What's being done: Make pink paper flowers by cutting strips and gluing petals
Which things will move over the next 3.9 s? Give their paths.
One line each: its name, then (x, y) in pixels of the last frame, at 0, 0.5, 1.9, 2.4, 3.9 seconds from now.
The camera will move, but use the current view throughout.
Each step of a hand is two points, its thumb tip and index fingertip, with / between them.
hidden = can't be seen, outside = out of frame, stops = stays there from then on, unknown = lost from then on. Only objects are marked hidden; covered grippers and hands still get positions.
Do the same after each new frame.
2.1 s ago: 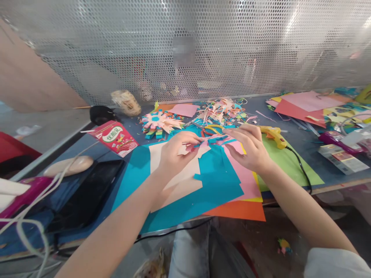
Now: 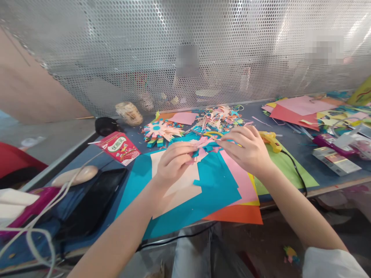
pink paper flower: (205, 144) (203, 144) (205, 153) (205, 153) (199, 146)
left hand: (195, 158)/(193, 163) (195, 164)/(193, 169) (198, 147)/(187, 146) (198, 148)/(187, 148) (195, 164)/(194, 171)
right hand: (224, 145)/(216, 146) (224, 145)/(216, 145) (217, 135)/(215, 137) (219, 138)/(214, 137) (223, 151)/(217, 149)

